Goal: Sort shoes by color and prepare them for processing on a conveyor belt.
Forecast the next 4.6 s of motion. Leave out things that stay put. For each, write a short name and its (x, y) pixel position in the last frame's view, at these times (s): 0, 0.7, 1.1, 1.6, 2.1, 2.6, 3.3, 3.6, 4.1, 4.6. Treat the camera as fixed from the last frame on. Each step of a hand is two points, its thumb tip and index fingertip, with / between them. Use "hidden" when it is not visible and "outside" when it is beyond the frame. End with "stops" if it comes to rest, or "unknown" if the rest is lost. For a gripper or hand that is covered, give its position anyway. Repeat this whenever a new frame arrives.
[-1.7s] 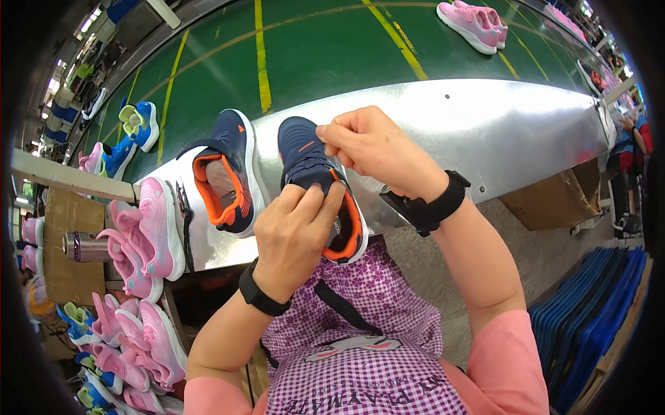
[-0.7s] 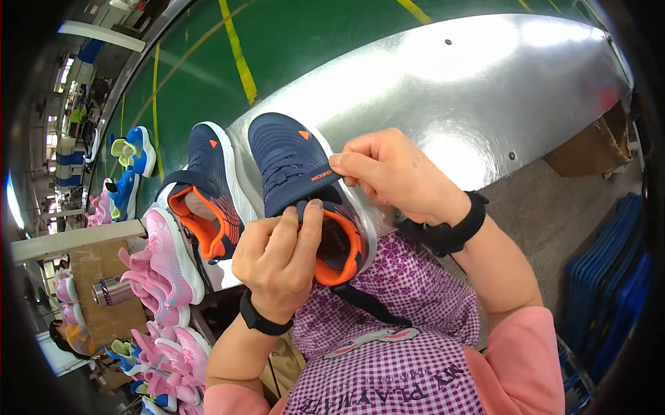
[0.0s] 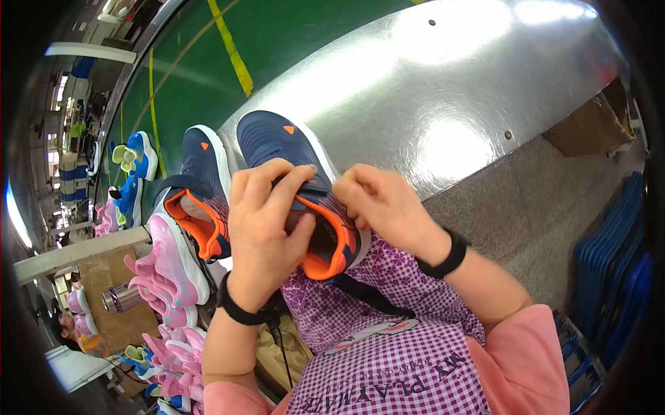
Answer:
navy and orange sneaker: (304, 192) (299, 193) (307, 172) (371, 115) stops
navy and orange sneaker: (202, 193) (202, 193) (200, 206) (242, 222) (245, 206) (241, 202) (246, 213) (240, 216) (245, 216) (248, 216)
left hand: (293, 216)/(304, 174) (291, 208)/(309, 184) (245, 243)/(204, 225) (286, 272)/(260, 266) (252, 223)/(241, 207) (265, 244)/(263, 229) (188, 218)/(217, 224) (195, 212)/(221, 223) (204, 210)/(222, 224) (224, 227)/(242, 238)
right hand: (328, 201)/(342, 201) (318, 281)/(320, 224) (332, 257)/(343, 242) (297, 285)/(275, 262) (274, 262)/(276, 264) (274, 265)/(275, 261) (267, 273)/(258, 260) (262, 276)/(224, 247) (269, 264)/(233, 250) (275, 263)/(240, 246)

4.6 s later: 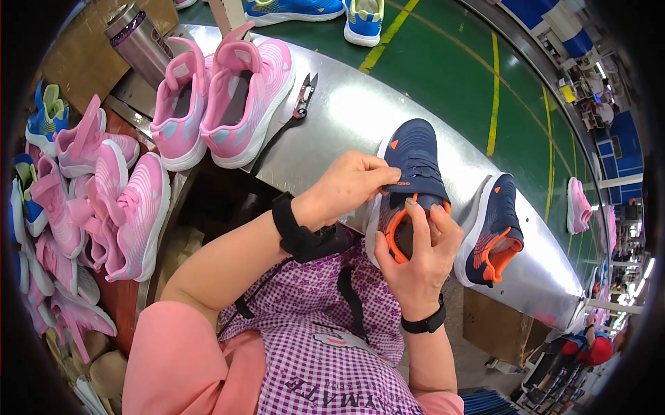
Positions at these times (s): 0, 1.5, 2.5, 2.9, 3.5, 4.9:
navy and orange sneaker: (412, 189) (411, 192) (427, 213) (403, 213) (428, 220) (441, 202)
left hand: (398, 172)/(391, 194) (422, 224)/(429, 217) (455, 226)/(468, 214) (410, 234)/(423, 213) (392, 233)/(416, 222) (416, 257)/(458, 231)
right hand: (386, 235)/(410, 205) (375, 254)/(409, 249) (402, 273)/(428, 276) (389, 275)/(418, 275) (419, 273)/(438, 277) (504, 274)/(512, 270)

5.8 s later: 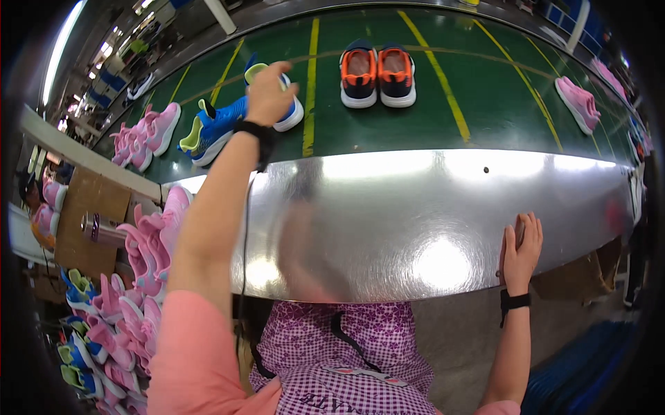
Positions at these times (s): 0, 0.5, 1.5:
blue and lime sneaker: (279, 101) (279, 101) (294, 197)
blue and lime sneaker: (213, 131) (237, 114) (236, 199)
left hand: (288, 85)/(288, 69) (231, 125)/(235, 111) (293, 255)/(270, 221)

